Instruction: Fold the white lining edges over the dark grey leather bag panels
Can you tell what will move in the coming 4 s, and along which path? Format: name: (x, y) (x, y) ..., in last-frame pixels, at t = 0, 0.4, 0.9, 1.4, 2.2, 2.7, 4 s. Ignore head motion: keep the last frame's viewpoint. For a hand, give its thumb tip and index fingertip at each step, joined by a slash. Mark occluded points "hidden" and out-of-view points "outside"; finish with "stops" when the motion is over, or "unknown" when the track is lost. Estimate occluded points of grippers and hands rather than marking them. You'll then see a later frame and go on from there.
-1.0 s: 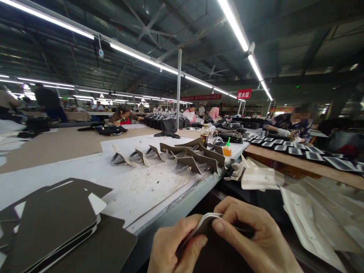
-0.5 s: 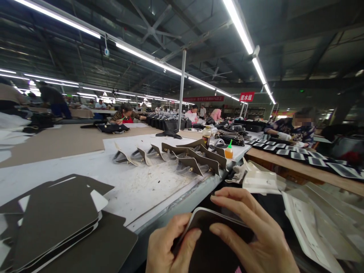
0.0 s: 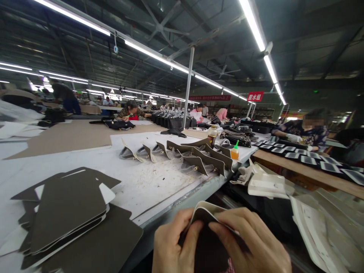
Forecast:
dark grey panel with white lining: (209, 243) (217, 249) (220, 253) (222, 253) (213, 254) (214, 252) (220, 229)
left hand: (199, 218)/(206, 214) (208, 239)/(213, 223) (210, 242)/(215, 221) (209, 240)/(215, 226) (204, 222)/(215, 237) (202, 223)/(206, 240) (190, 218)/(193, 222)
right hand: (213, 223)/(215, 229) (214, 223)/(229, 241) (213, 223)/(232, 245) (217, 216)/(216, 218) (210, 218)/(216, 233) (209, 214)/(215, 228) (244, 206)/(243, 210)

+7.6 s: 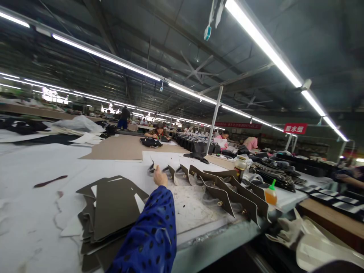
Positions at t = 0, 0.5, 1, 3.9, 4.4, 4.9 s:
cream-lined bag piece with metal stud: (155, 168) (196, 161) (241, 261) (224, 256) (222, 255) (227, 261)
left hand: (167, 163)/(163, 161) (175, 154)/(188, 153) (206, 249)/(219, 251) (210, 247)/(211, 268) (206, 243)/(209, 262) (207, 241)/(207, 230)

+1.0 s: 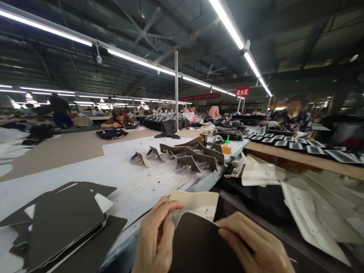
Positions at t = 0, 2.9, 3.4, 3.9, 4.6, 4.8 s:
dark grey leather panel: (202, 246) (183, 234) (180, 233) (183, 239) (191, 252) (190, 244)
cream-lined bag piece with metal stud: (195, 205) (184, 210) (181, 209) (187, 211) (188, 223) (187, 218)
left hand: (167, 209)/(180, 206) (168, 208)/(170, 222) (165, 206)/(168, 219) (170, 203)/(170, 194) (173, 216)/(179, 228) (175, 214)/(179, 220)

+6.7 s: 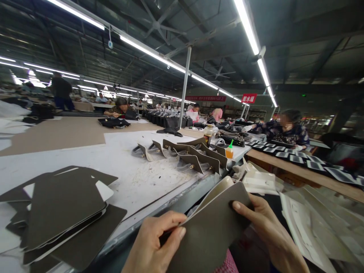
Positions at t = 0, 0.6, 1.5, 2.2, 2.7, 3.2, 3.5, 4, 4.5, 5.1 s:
dark grey leather panel: (210, 231) (218, 233) (218, 235) (221, 239) (220, 239) (216, 239) (211, 244) (213, 251) (218, 252) (218, 250)
cream-lined bag piece with metal stud: (215, 193) (223, 197) (222, 198) (224, 201) (227, 199) (220, 201) (211, 206) (210, 214) (215, 221) (212, 220)
left hand: (184, 223)/(193, 225) (187, 234)/(200, 219) (194, 224)/(206, 212) (200, 240)/(207, 223) (206, 240)/(212, 224) (205, 224)/(215, 215) (201, 226)/(213, 210) (202, 237)/(215, 221) (205, 244)/(214, 227) (204, 245)/(216, 224)
right hand: (232, 200)/(225, 195) (237, 203)/(232, 202) (236, 211)/(236, 207) (235, 203)/(241, 211) (235, 204)/(243, 215) (225, 211)/(234, 224) (214, 220)/(221, 230) (219, 221)/(221, 237) (219, 222)/(227, 239) (216, 218)/(223, 237)

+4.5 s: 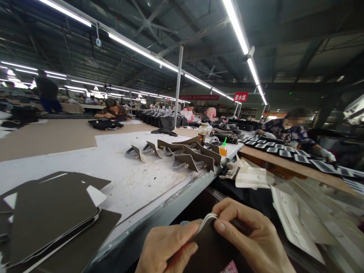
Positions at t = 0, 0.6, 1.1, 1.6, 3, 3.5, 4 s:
dark grey leather panel: (210, 249) (210, 247) (206, 249) (199, 250) (211, 256) hidden hidden
cream-lined bag piece with metal stud: (207, 218) (205, 218) (202, 219) (195, 221) (204, 232) hidden hidden
dark grey leather panel: (54, 214) (54, 214) (54, 214) (54, 214) (54, 214) (54, 214) outside
left hand: (197, 243)/(207, 224) (197, 244)/(208, 222) (193, 243)/(204, 226) (192, 224)/(193, 243) (198, 231)/(199, 237) (169, 201)/(178, 201) (72, 207)/(74, 190)
right hand: (212, 219)/(219, 235) (209, 216)/(216, 234) (202, 219)/(201, 224) (195, 217)/(198, 229) (205, 239)/(202, 234) unknown

